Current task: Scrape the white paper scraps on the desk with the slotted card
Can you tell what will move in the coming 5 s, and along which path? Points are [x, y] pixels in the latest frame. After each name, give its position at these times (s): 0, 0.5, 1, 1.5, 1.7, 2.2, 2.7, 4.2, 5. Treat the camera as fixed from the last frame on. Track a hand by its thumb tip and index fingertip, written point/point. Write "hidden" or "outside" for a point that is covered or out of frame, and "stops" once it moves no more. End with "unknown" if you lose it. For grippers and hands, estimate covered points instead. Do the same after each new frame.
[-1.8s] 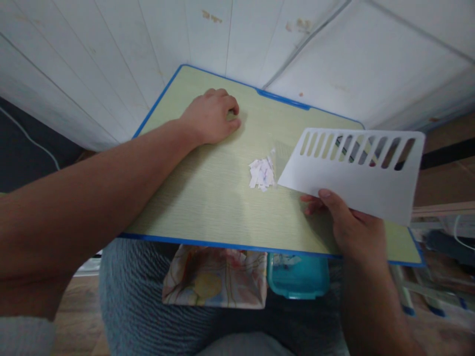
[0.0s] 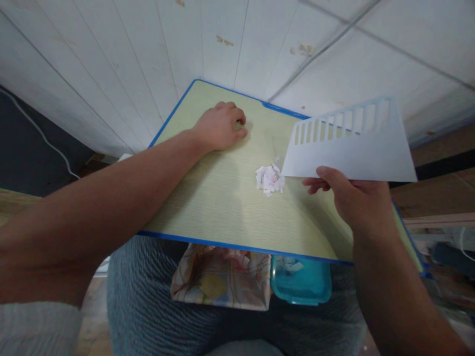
white slotted plastic card: [347, 148] [322, 143] [310, 170] [351, 194] [366, 203] [373, 202] [386, 206] [346, 207] [334, 220]
narrow white paper strip: hidden [253, 177] [255, 215] [285, 226] [296, 229] [300, 224] [314, 229] hidden hidden
right hand: [312, 168]/[311, 182] [298, 164]/[300, 179] [289, 196]/[293, 217] unknown

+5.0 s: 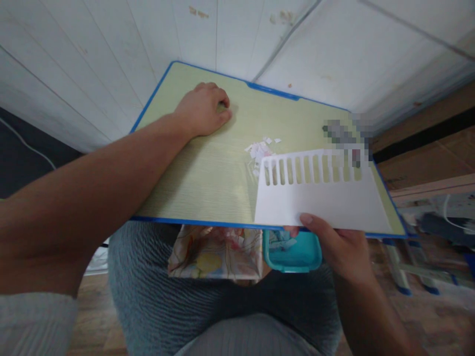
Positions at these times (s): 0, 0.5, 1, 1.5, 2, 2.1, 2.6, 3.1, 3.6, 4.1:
white slotted plastic card: [319, 193] [318, 154] [313, 155] [308, 159] [321, 172] [324, 174] [299, 192] [304, 186] [294, 190] [324, 170]
left hand: [228, 113]/[229, 110] [224, 111]/[227, 105] [220, 107]/[220, 105] [218, 110]/[219, 110] [218, 109]/[219, 110] [218, 109]/[221, 109] [218, 107]/[221, 107] [215, 102]/[215, 105] [210, 101]/[205, 100] [202, 102]/[203, 99]
right hand: [297, 211]/[299, 232] [293, 172]/[289, 186] [291, 171]/[285, 185] [289, 174]/[285, 193] [300, 189]/[296, 212] [300, 193]/[298, 217] [283, 211]/[284, 235] [285, 207]/[284, 230] [281, 211]/[278, 233] [299, 188]/[292, 203]

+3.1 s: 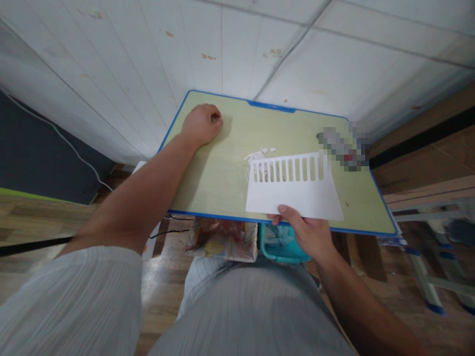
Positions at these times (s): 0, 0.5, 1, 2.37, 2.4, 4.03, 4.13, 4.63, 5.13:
white slotted plastic card: [292, 187] [285, 191] [309, 174] [318, 193] [319, 193] [259, 140] [266, 140] [265, 146] [318, 148]
pile of white paper scraps: [258, 160] [258, 160] [258, 160] [258, 160] [258, 160] [254, 170] [256, 171] [260, 167] [265, 162]
left hand: [221, 119]/[221, 121] [217, 119]/[214, 117] [211, 119]/[212, 117] [210, 119]/[208, 119] stops
right hand: [277, 205]/[276, 225] [273, 208]/[272, 227] [288, 189]/[284, 201] [309, 206]/[310, 224] [308, 206]/[310, 224] [255, 152]/[254, 158] [258, 152]/[258, 157] [261, 157]/[259, 164] [299, 158]/[298, 167]

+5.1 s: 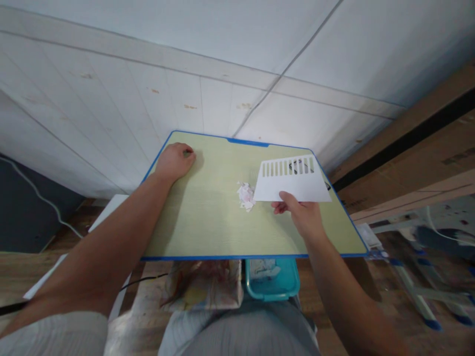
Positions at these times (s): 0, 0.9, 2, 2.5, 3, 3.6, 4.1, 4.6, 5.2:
white slotted plastic card: [291, 181] [293, 194] [293, 198] [290, 192] [295, 200] [309, 219] [310, 214] [308, 221] [306, 216]
right hand: [276, 191]/[277, 197] [277, 207]/[277, 215] [277, 208]/[277, 222] [273, 203]/[274, 220] [276, 208]/[276, 227] [294, 229]/[299, 247] [295, 225]/[296, 241] [297, 231]/[304, 242] [288, 228]/[292, 241]

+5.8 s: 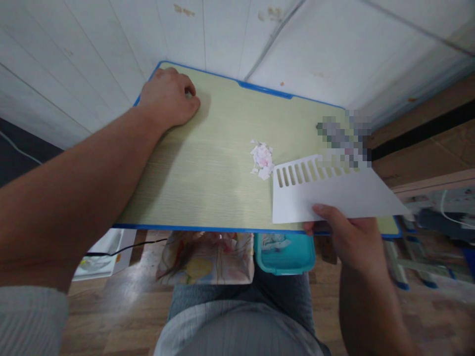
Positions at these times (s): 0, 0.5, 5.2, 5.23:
white slotted plastic card: [334, 190] [303, 184] [346, 181] [345, 177]
right hand: [310, 203]/[315, 216] [282, 202]/[283, 229] [321, 188]/[324, 195] [321, 188]/[324, 195]

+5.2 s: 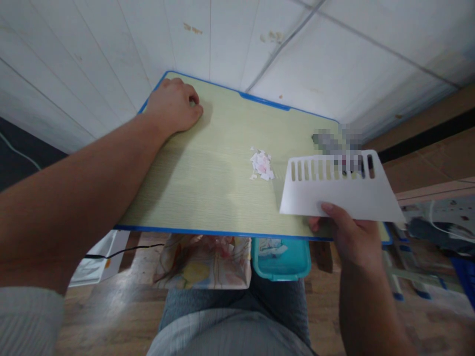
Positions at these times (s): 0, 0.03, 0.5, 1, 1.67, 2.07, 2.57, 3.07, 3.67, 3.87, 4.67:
white slotted plastic card: [339, 189] [338, 185] [330, 173] [337, 179] [338, 181] [343, 187] [336, 191] [327, 200] [315, 176] [304, 173] [327, 197]
small white paper scrap: hidden hidden [268, 189] [273, 195] [272, 198] [278, 202] [282, 222] hidden hidden hidden hidden
small white paper scrap: hidden hidden [260, 192] [260, 192] [260, 192] [260, 192] [260, 192] [260, 192] [260, 192] [258, 192] [290, 238]
right hand: [316, 195]/[319, 202] [316, 195]/[319, 202] [309, 184]/[312, 192] [314, 190]/[316, 201] [315, 194]/[317, 204] [322, 196]/[324, 200] [318, 204]/[323, 217] [316, 210]/[320, 220] [299, 186]/[290, 202] [287, 184]/[282, 200] [317, 209]/[321, 220]

